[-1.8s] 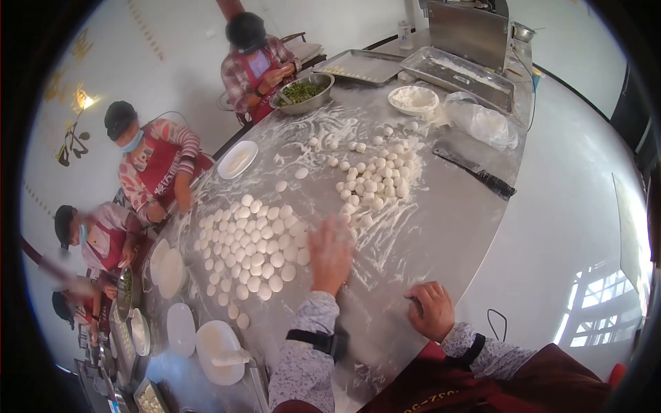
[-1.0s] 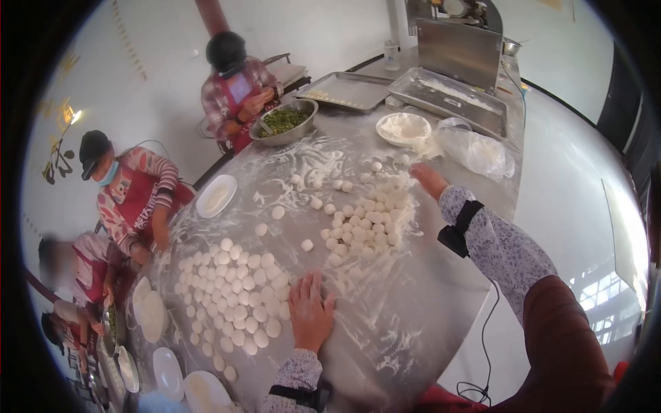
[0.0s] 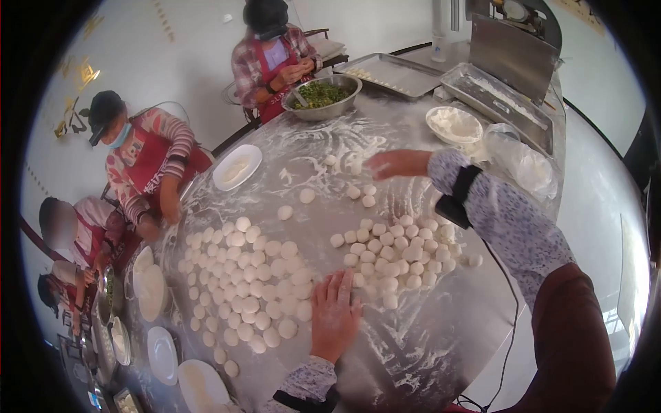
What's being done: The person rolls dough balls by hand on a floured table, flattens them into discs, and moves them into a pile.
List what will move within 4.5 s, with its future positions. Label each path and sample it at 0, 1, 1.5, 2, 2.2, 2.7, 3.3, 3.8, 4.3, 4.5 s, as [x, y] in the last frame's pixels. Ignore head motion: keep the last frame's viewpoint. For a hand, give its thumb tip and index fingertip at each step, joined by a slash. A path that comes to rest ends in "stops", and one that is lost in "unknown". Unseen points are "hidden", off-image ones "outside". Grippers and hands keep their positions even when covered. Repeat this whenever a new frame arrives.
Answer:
left hand: [358, 301]/[347, 271] [341, 289]/[321, 260] [356, 405]/[343, 384] outside outside outside outside/[300, 408] outside/[340, 404] outside outside
right hand: [372, 183]/[363, 170] [352, 287]/[334, 260] [368, 399]/[353, 377] outside/[339, 412] outside outside outside outside/[390, 407] outside outside

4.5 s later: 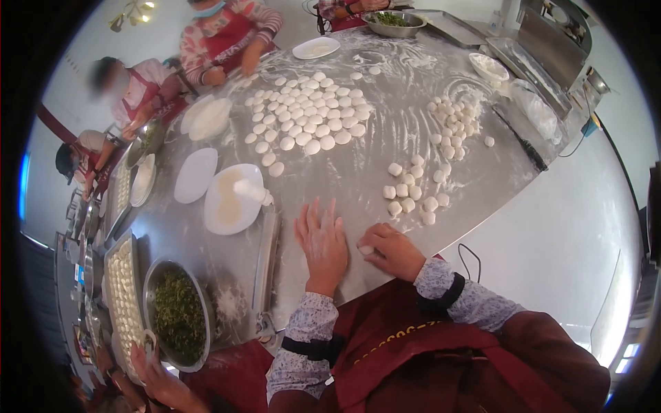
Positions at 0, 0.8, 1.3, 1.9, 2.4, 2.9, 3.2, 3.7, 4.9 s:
white dough piece: [366, 249] [331, 260] [308, 267] stops
white dough piece: hidden [390, 217] hidden hidden hidden hidden hidden hidden [324, 258]
white dough piece: hidden hidden hidden [380, 230] [359, 236] stops
left hand: [338, 223]/[331, 201] [345, 232]/[333, 206] [374, 198]/[361, 163] [353, 223]/[343, 196] [350, 222]/[341, 198] [350, 222]/[341, 197] [350, 222]/[342, 197] [345, 214]/[336, 189] [408, 125]/[388, 73]
right hand: [365, 261]/[365, 245] [394, 224]/[391, 211] [399, 214]/[396, 205] [387, 240]/[383, 223] [411, 195]/[399, 186] [487, 162]/[469, 144] [512, 162]/[497, 139] [555, 187]/[537, 161] [517, 284]/[526, 212]

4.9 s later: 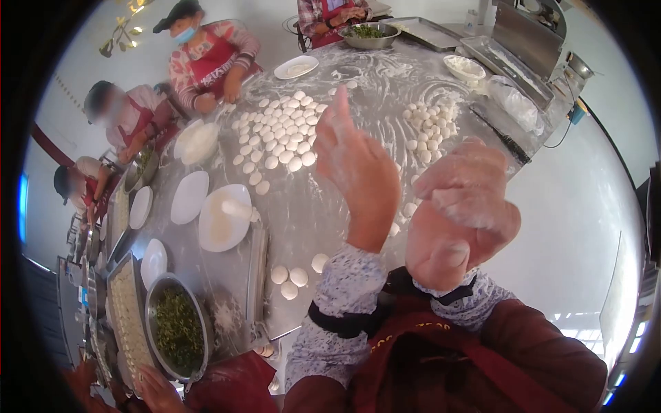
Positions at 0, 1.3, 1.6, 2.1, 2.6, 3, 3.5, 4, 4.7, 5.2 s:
white dough piece: hidden [346, 240] hidden hidden hidden [289, 246] stops
white dough piece: hidden hidden hidden hidden [335, 243] [319, 244] [301, 245] stops
white dough piece: hidden hidden hidden hidden hidden [370, 209] hidden hidden [308, 275] [308, 275]
white dough piece: hidden hidden hidden hidden hidden hidden hidden hidden [397, 208] [364, 232]
left hand: [364, 136]/[339, 90] [345, 223]/[331, 197] [336, 212]/[316, 188] [344, 233]/[328, 213] [329, 231]/[315, 207] [367, 219]/[356, 193] [362, 207]/[346, 177] [350, 229]/[342, 203] [385, 222]/[381, 194] [352, 220]/[343, 195]
right hand: [444, 269]/[445, 198] [372, 239]/[371, 231] [361, 231]/[355, 226] [372, 220]/[367, 207] [351, 251]/[353, 240] [382, 218]/[379, 205] [390, 229]/[388, 215] [371, 247]/[371, 235] [406, 225]/[406, 211] [370, 252]/[370, 236]

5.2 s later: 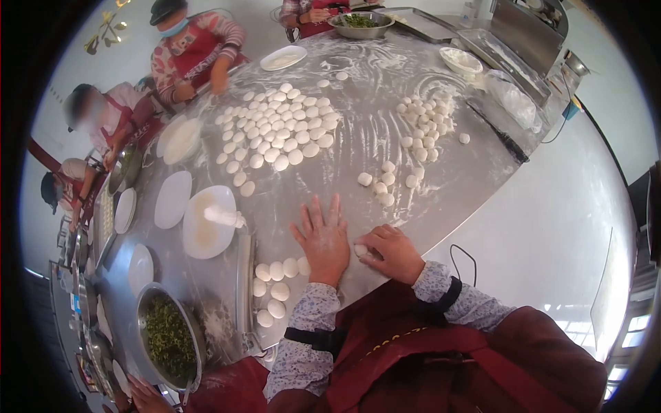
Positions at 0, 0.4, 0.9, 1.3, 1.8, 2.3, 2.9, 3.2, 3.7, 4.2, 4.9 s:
white dough piece: [360, 249] hidden hidden hidden [317, 262] stops
white dough piece: hidden hidden [369, 225] [359, 245] hidden hidden [329, 262] stops
white dough piece: hidden hidden hidden hidden hidden [368, 245] [358, 250] [353, 252] [344, 256] stops
white dough piece: hidden hidden hidden hidden hidden hidden [412, 192] [384, 240] [372, 244] [360, 248] [360, 248]
white dough piece: hidden hidden hidden hidden hidden hidden hidden [414, 184] [412, 193] [403, 210] [388, 235]
white dough piece: [365, 179] [365, 179] [365, 179] [365, 179] [365, 179] [365, 179] [365, 179] [365, 179] [365, 179] [365, 179] [350, 199]
left hand: [344, 224]/[334, 197] [381, 220]/[369, 190] [347, 230]/[337, 202] [341, 229]/[329, 202] [382, 216]/[366, 186] [352, 224]/[336, 196] [384, 223]/[381, 194] [369, 220]/[362, 189] [403, 221]/[398, 191] [423, 207]/[424, 172] [352, 204]/[349, 194]
right hand: [363, 258]/[363, 242] [392, 211]/[391, 194] [372, 233]/[371, 216] [365, 249]/[364, 238] [394, 201]/[389, 185] [375, 250]/[375, 236] [412, 199]/[412, 186] [388, 246]/[388, 233] [413, 198]/[412, 184] [435, 205]/[435, 197] [430, 208]/[431, 198]

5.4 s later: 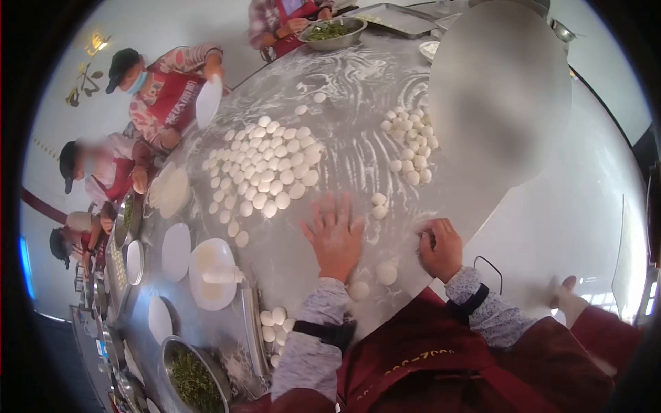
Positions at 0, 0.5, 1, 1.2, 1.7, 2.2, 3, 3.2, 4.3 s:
white dough piece: [379, 212] [342, 224] [332, 237] [327, 242] [316, 256] hidden hidden hidden hidden
left hand: [356, 220]/[342, 195] [345, 227]/[337, 223] [325, 221]/[309, 196] [330, 218]/[318, 194] [318, 349]/[281, 331] [325, 302]/[294, 277] [356, 253]/[344, 224] [342, 206]/[327, 181] [352, 239]/[346, 210]
right hand: [427, 235]/[426, 227] [427, 237]/[426, 231] [427, 236]/[426, 231] [427, 236]/[427, 230] [410, 252]/[411, 235] [384, 254]/[376, 228] [418, 247]/[415, 238] [419, 248]/[415, 240] [424, 242]/[419, 222]

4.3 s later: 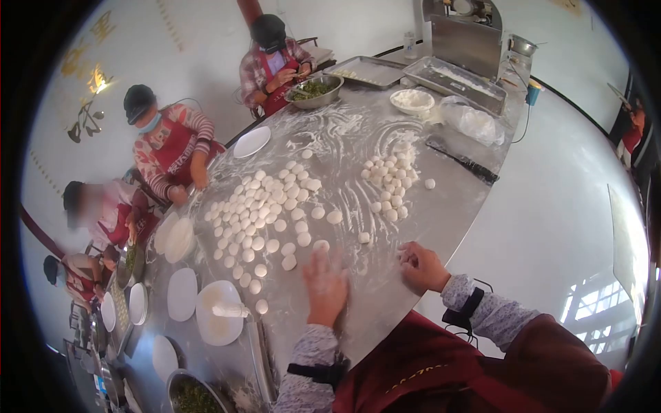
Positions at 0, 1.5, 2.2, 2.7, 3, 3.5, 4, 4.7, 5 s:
white dough piece: hidden hidden hidden [305, 341] [302, 357] [286, 366] [271, 375] stops
white dough piece: hidden hidden hidden hidden hidden [329, 307] [312, 332] [289, 364] [289, 364]
left hand: [344, 272]/[336, 248] [349, 261]/[342, 239] [328, 335]/[323, 329] [335, 302]/[315, 283] [307, 321]/[291, 304] [341, 303]/[326, 284] [324, 303]/[302, 282] [323, 301]/[302, 278] [349, 294]/[337, 270]
right hand: [407, 267]/[401, 251] [352, 262]/[346, 233] [361, 296]/[344, 280] [350, 311]/[345, 297] [338, 337]/[335, 323] [360, 291]/[349, 281] [353, 320]/[346, 304] [349, 319]/[344, 309] [377, 291]/[373, 277]

